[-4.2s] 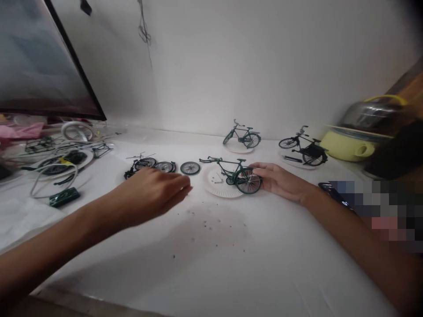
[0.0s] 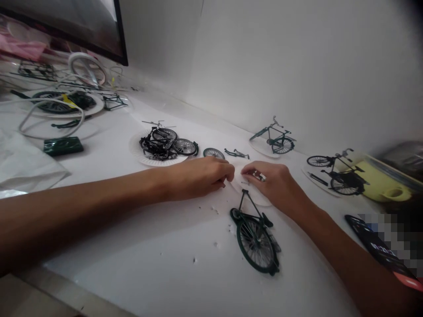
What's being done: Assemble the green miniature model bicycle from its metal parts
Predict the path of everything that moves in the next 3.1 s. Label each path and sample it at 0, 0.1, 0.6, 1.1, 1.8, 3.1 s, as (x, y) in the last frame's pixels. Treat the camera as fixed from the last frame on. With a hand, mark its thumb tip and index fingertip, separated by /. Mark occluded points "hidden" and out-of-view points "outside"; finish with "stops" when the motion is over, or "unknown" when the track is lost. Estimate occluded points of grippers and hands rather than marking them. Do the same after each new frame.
tiny dark pedal crank: hidden hidden (223, 187) hidden hidden (243, 212)
left hand: (220, 180)/(229, 183) (221, 181)/(229, 183) (221, 181)/(230, 183) (219, 186)/(227, 188) (226, 189)/(233, 195) (244, 212)/(245, 214)
right hand: (246, 174)/(241, 174) (247, 176)/(242, 174) (248, 176)/(243, 170) (247, 177)/(240, 179) (260, 173)/(259, 170) (260, 196)/(263, 192)

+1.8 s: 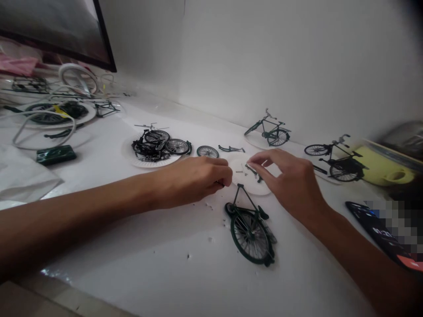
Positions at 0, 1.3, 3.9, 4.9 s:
green model bicycle frame with rear wheel: (249, 225) (249, 225) (249, 225) (263, 257)
tiny dark pedal crank: hidden (236, 205) hidden (239, 223)
left hand: (219, 184)/(226, 189) (237, 205)/(238, 207) (241, 216)/(249, 222) (237, 229)/(257, 210)
right hand: (252, 165)/(251, 163) (252, 188)/(255, 183) (286, 210)/(295, 213) (260, 233)/(264, 242)

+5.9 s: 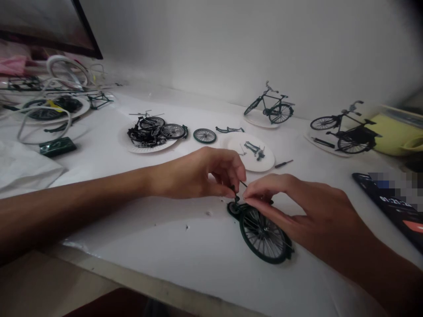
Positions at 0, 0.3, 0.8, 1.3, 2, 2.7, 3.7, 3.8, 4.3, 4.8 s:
small black screwdriver: (283, 164) (283, 164) (283, 164) (283, 164) (283, 164) (282, 167) (251, 186) stops
left hand: (236, 198)/(246, 186) (239, 203)/(247, 188) (236, 204)/(242, 189) (238, 202)/(239, 190) (237, 202)/(239, 191) (238, 203)/(236, 193) (238, 205)/(243, 196) (237, 206)/(243, 195) (234, 206)/(234, 195) (234, 206)/(235, 197)
right hand: (252, 200)/(252, 197) (251, 202)/(250, 201) (254, 209)/(246, 211) (256, 216)/(250, 222) (258, 215)/(247, 226) (291, 170)/(282, 160) (256, 189)/(253, 174) (256, 189)/(254, 176) (256, 191)/(255, 177) (256, 191)/(252, 175)

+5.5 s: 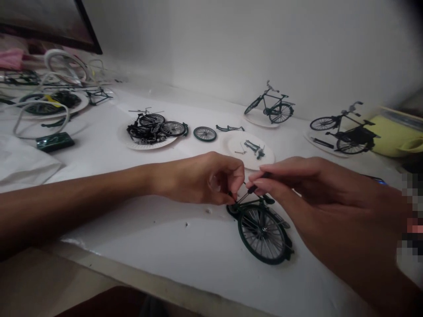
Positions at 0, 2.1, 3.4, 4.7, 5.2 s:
green model bicycle frame with rear wheel: (258, 224) (253, 223) (255, 224) (258, 231) (258, 232)
small black screwdriver: (252, 189) hidden (243, 198) (262, 188) (260, 189)
left hand: (232, 204)/(236, 195) (231, 204)/(232, 194) (236, 207)/(240, 195) (241, 207)/(248, 184) (238, 211)/(247, 186)
right hand: (259, 176)/(259, 171) (246, 186)/(253, 187) (251, 187)/(248, 191) (233, 190)/(254, 200) (229, 193)/(258, 204)

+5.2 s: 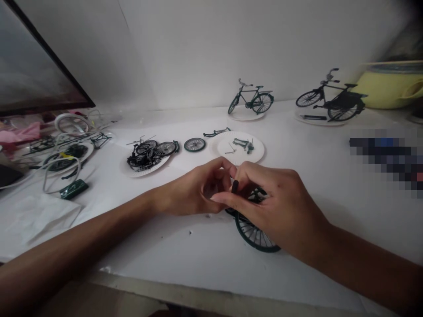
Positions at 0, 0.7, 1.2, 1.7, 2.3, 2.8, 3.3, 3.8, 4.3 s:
green model bicycle frame with rear wheel: (252, 225) (252, 224) (252, 224) (252, 226) (257, 219) (241, 187) (235, 171) (236, 192) (236, 190)
small black screwdriver: (235, 187) (237, 185) (241, 187) (245, 190) (258, 177) (314, 137) (281, 150) (271, 161) (272, 160)
left hand: (232, 209)/(235, 184) (233, 207)/(234, 188) (233, 206)/(233, 189) (230, 207)/(237, 188) (233, 205)/(238, 190) (222, 172)/(223, 163) (212, 155)/(217, 157) (214, 180)/(218, 178) (214, 184)/(216, 180)
right hand: (218, 195)/(243, 199) (222, 192)/(235, 194) (227, 189)/(231, 197) (227, 192)/(244, 205) (242, 178)/(240, 189) (293, 145)/(280, 159) (247, 169)/(278, 169) (244, 175)/(269, 172) (249, 168)/(264, 175)

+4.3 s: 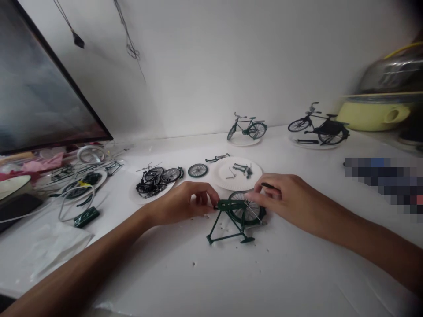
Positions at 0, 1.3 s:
green model bicycle frame with rear wheel: (238, 216) (232, 228)
small black screwdriver: (268, 187) (270, 172)
left hand: (215, 211)/(217, 206) (199, 185)/(203, 184)
right hand: (247, 195)/(263, 200) (262, 175)/(281, 180)

